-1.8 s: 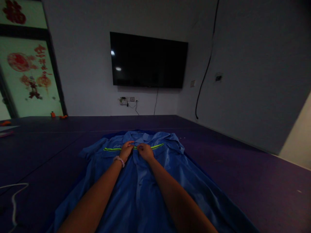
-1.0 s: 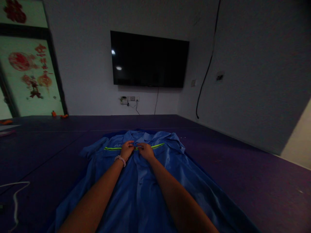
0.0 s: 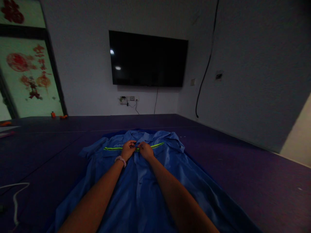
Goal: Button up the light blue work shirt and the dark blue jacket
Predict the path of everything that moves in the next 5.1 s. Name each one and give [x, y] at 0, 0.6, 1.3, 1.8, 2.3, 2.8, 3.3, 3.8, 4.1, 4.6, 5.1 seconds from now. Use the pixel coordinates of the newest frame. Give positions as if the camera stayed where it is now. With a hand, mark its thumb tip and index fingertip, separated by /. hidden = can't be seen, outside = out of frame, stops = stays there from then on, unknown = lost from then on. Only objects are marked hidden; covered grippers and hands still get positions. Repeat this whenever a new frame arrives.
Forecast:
light blue work shirt: [138, 177] [139, 177] [139, 177] [139, 177] [139, 177] [139, 179] [139, 182] stops
left hand: [136, 149]/[137, 143] [135, 149]/[137, 144] [135, 148]/[136, 145] [136, 145]/[136, 143] [135, 146]/[135, 143] [134, 145]/[134, 141] [134, 158]/[132, 148] [138, 164]/[137, 165] [137, 165]/[135, 166] [136, 161]/[136, 162] [135, 160]/[136, 163]
right hand: [139, 147]/[138, 147] [139, 147]/[138, 148] [139, 147]/[138, 147] [138, 148]/[138, 146] [139, 145]/[139, 148] [133, 162]/[139, 164] [131, 165]/[138, 165] [143, 158]/[141, 162] [139, 161]/[138, 163] [140, 161]/[140, 165] [138, 158]/[141, 164]

